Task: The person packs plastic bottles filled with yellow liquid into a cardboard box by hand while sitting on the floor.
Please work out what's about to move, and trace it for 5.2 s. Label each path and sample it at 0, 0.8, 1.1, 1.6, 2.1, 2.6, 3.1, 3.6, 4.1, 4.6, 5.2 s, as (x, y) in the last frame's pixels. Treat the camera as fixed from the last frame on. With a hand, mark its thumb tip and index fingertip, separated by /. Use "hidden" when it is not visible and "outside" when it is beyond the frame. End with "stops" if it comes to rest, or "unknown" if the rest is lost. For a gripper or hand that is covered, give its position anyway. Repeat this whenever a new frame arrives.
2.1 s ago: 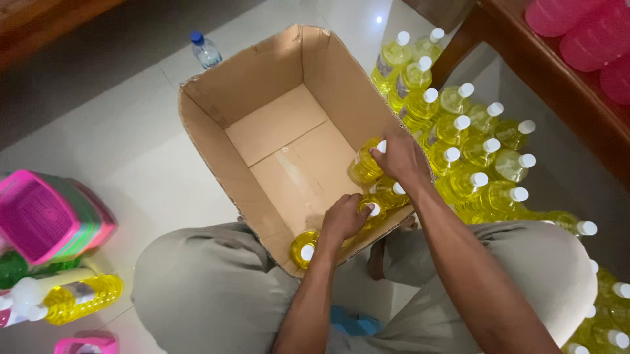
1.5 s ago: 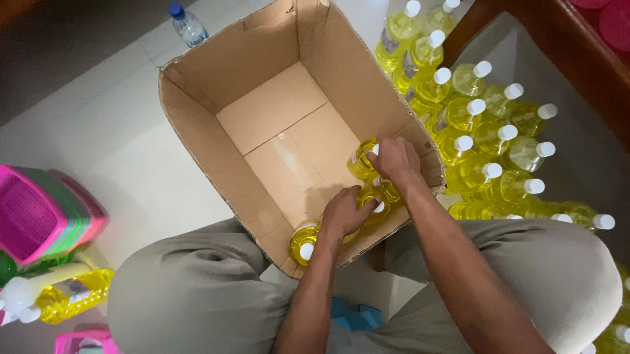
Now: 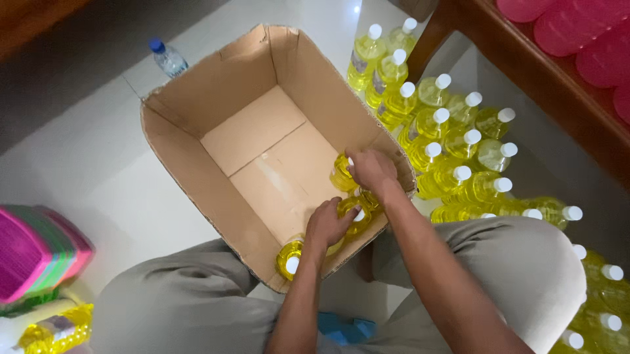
pale yellow bottle with white cap: (364, 57) (364, 57) (364, 57) (364, 57) (364, 57) (364, 53) (366, 30) (391, 36) (360, 147) (326, 167) (318, 187)
left hand: (358, 209)/(342, 201) (357, 206)/(343, 198) (348, 175)/(347, 172) (362, 58)/(334, 40) (341, 76)/(328, 49) (338, 77)/(330, 52) (338, 76)/(329, 54) (340, 64)/(314, 44) (345, 215)/(330, 197) (339, 237)/(327, 217) (345, 244)/(319, 217)
right hand: (349, 168)/(348, 160) (351, 144)/(353, 144) (375, 131)/(375, 124) (375, 112)/(373, 120) (359, 30)/(373, 21) (363, 42)/(365, 39) (368, 10)/(377, 11) outside (372, 110)/(381, 104) (327, 142)/(337, 134) (317, 178)/(324, 167)

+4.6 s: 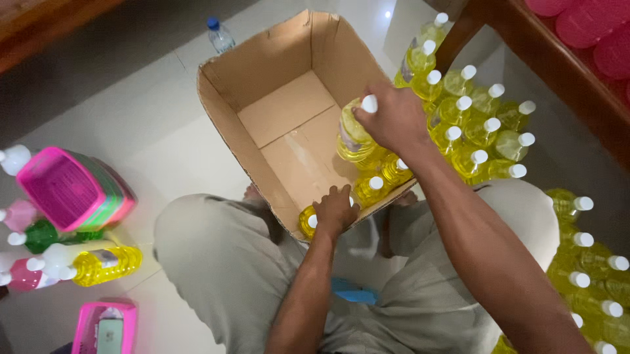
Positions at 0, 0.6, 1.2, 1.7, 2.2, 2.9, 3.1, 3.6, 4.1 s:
pale yellow bottle with white cap: (356, 131) (343, 158) (345, 168) stops
left hand: (358, 206)/(348, 189) (363, 211)/(341, 189) (362, 211)/(340, 187) (357, 187)/(338, 160) (356, 188)/(340, 161) (352, 187)/(339, 161) (353, 187)/(339, 161) (352, 187)/(340, 161) (348, 189)/(342, 179)
right hand: (360, 107)/(369, 101) (344, 149)/(351, 140) (347, 166)/(350, 154) (357, 142)/(359, 134) (376, 147)/(382, 140) (376, 141)/(372, 141) (381, 146)/(375, 144) (346, 163)/(344, 155) (353, 165)/(348, 159)

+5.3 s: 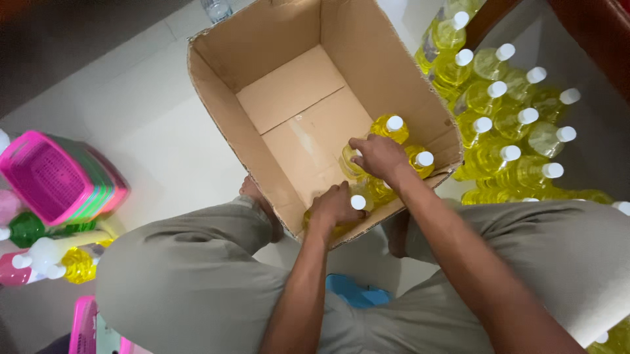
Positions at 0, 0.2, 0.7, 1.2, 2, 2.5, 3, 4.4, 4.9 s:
pale yellow bottle with white cap: (458, 10) (458, 10) (458, 10) (458, 10) (458, 10) (449, 15) outside (391, 118) (337, 145)
left hand: (371, 215)/(346, 185) (378, 217)/(352, 187) (376, 183)/(370, 184) (417, 103)/(405, 93) (406, 53)/(408, 38) (407, 46)/(410, 30) (409, 44)/(416, 28) (313, 167)/(291, 150) (309, 188)/(299, 176)
right hand: (355, 159)/(351, 149) (359, 163)/(355, 149) (368, 138)/(367, 128) (431, 89)/(432, 97) outside (455, 13)/outside outside (401, 82)/(418, 68) (332, 129)/(344, 109)

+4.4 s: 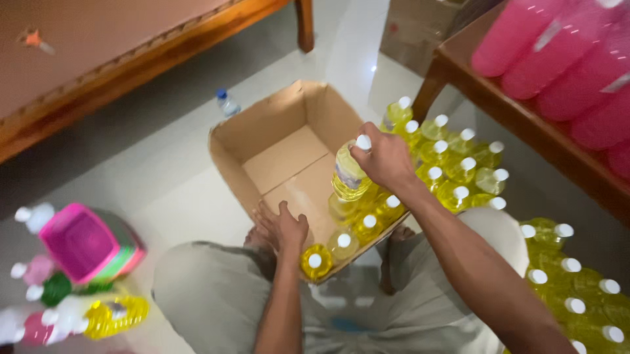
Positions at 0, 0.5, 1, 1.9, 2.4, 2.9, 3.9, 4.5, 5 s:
pale yellow bottle with white cap: (350, 171) (315, 192) (307, 215) (317, 224) stops
left hand: (301, 215)/(283, 203) (300, 234)/(291, 224) (298, 234)/(289, 227) (295, 235)/(291, 232) (297, 237)/(293, 234) (297, 237)/(293, 233) (297, 236)/(293, 232) (297, 234)/(293, 231) (308, 211)/(304, 209)
right hand: (353, 147)/(363, 138) (310, 181)/(318, 168) (304, 208)/(311, 196) (316, 220)/(326, 208) (317, 225)/(317, 210) (313, 224)/(316, 217) (315, 218)/(317, 219) (331, 199)/(329, 200) (345, 178)/(350, 179)

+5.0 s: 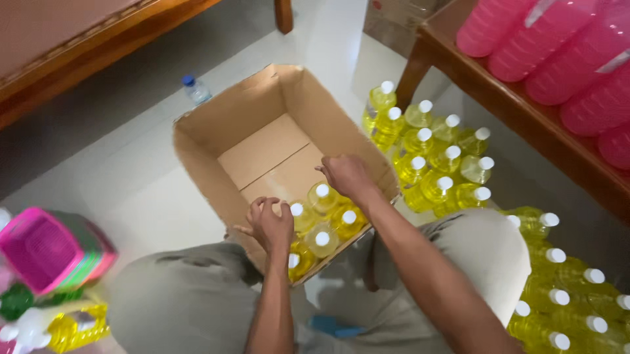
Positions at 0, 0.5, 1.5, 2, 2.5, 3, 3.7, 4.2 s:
deep yellow bottle with white cap: (387, 128) (387, 128) (390, 126) (389, 127) (392, 114) (409, 84) (369, 131) (308, 175)
left hand: (286, 205)/(281, 203) (352, 154)/(348, 146) (370, 128)/(366, 114) (369, 129)/(366, 113) (374, 131)/(365, 115) (373, 127)/(363, 117) (337, 143)/(332, 126) (257, 222)/(223, 213)
right hand: (323, 169)/(329, 170) (372, 145)/(369, 133) (384, 119)/(393, 116) (385, 122)/(392, 118) (393, 102)/(401, 100) (413, 67)/(426, 65) (367, 102)/(380, 96) (298, 154)/(310, 147)

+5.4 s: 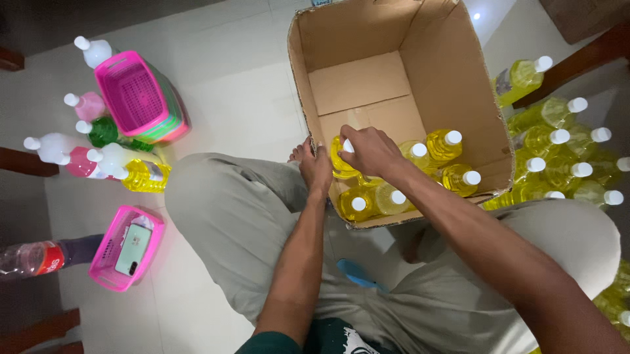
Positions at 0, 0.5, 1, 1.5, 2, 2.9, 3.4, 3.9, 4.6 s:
deep yellow bottle with white cap: (345, 158) (341, 166) (340, 174) (342, 169) (340, 168) (342, 175) (343, 175) stops
right hand: (343, 153)/(347, 145) (336, 163)/(343, 154) (335, 180)/(339, 161) (339, 173)/(342, 152) (341, 178)/(337, 154) (344, 185)/(337, 167) (351, 187)/(337, 161) (325, 176)/(339, 156) (339, 175)/(336, 164)

